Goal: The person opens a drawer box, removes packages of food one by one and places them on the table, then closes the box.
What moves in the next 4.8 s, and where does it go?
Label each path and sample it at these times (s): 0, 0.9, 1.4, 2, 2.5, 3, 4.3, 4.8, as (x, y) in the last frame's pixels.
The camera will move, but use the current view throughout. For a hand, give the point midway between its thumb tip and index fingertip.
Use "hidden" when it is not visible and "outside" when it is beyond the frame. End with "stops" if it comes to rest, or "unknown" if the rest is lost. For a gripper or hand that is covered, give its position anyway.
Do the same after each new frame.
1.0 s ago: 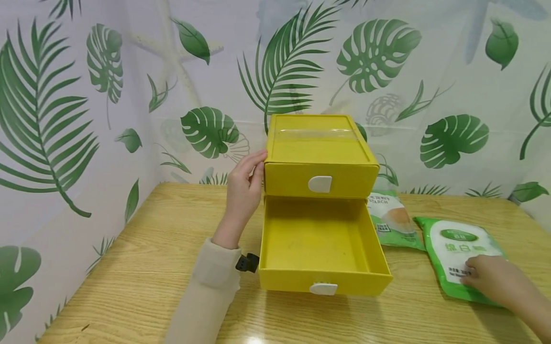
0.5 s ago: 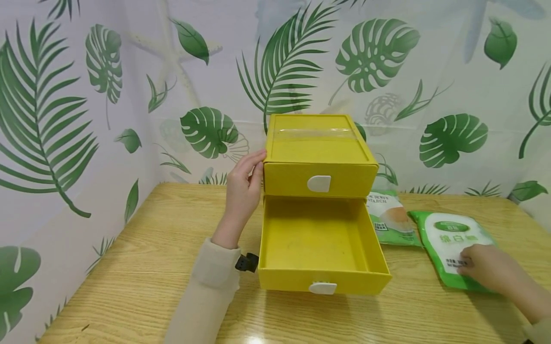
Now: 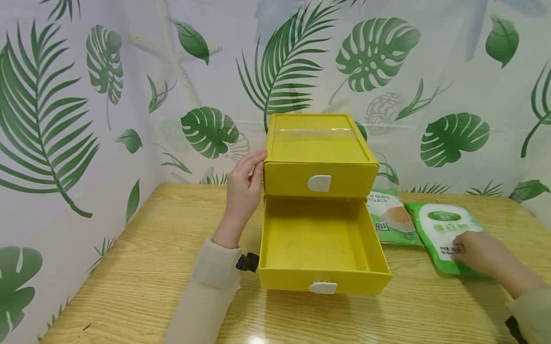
green and white sugar bag: (449, 236) (443, 225) (440, 220) (439, 218) (439, 218) (451, 219) stops

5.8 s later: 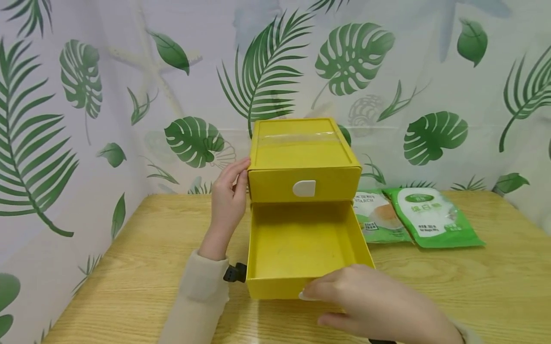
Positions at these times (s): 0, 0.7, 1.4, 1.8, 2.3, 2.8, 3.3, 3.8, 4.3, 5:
yellow drawer with white tab handle: (309, 252) (308, 247) (306, 237) (305, 234) (305, 232) (304, 227) (304, 224) (302, 218) stops
right hand: (315, 303) (311, 288) (308, 262) (307, 254) (305, 249) (303, 241) (302, 232) (303, 223) (303, 220) (302, 225)

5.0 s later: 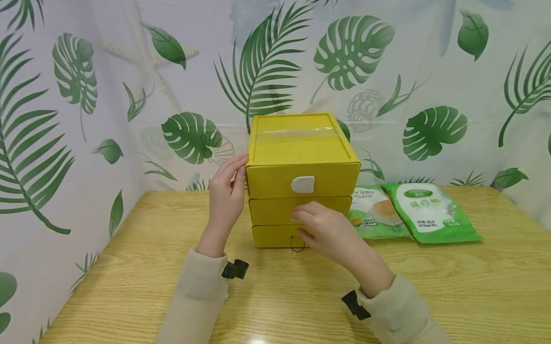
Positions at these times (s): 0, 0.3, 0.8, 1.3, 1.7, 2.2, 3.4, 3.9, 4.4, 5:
yellow drawer with black loop pull: (297, 237) (297, 237) (297, 237) (297, 237) (296, 236) (296, 235) (297, 240) (300, 247) (301, 254) (303, 264)
right hand: (301, 221) (302, 230) (302, 240) (303, 248) (302, 250) (303, 252) (303, 263) (307, 277) (314, 290) (320, 311)

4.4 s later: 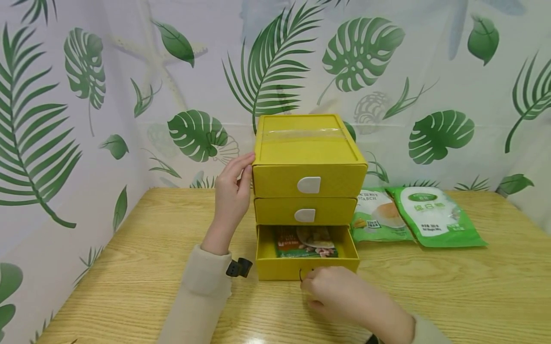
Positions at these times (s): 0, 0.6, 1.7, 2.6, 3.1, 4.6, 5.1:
yellow drawer with black loop pull: (307, 254) (308, 264) (310, 275) stops
green and brown soup mix packet: (306, 243) (306, 243) (306, 243) (306, 243) (303, 267) (294, 265) (290, 264)
right hand: (318, 291) (324, 311) (320, 342) (320, 308) (324, 276) (323, 276) (325, 272)

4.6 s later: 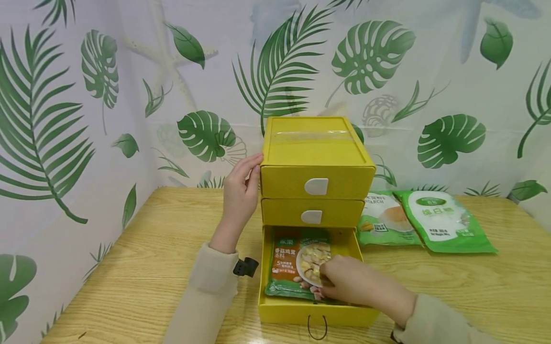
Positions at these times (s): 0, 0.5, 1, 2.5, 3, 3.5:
right hand: (329, 278) (331, 275) (330, 281) (321, 251) (322, 250) (328, 249)

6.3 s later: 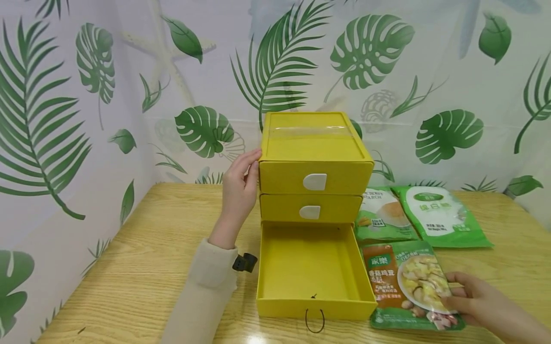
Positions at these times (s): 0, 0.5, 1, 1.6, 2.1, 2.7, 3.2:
green and brown soup mix packet: (413, 286) (409, 289) (408, 288) (404, 285) stops

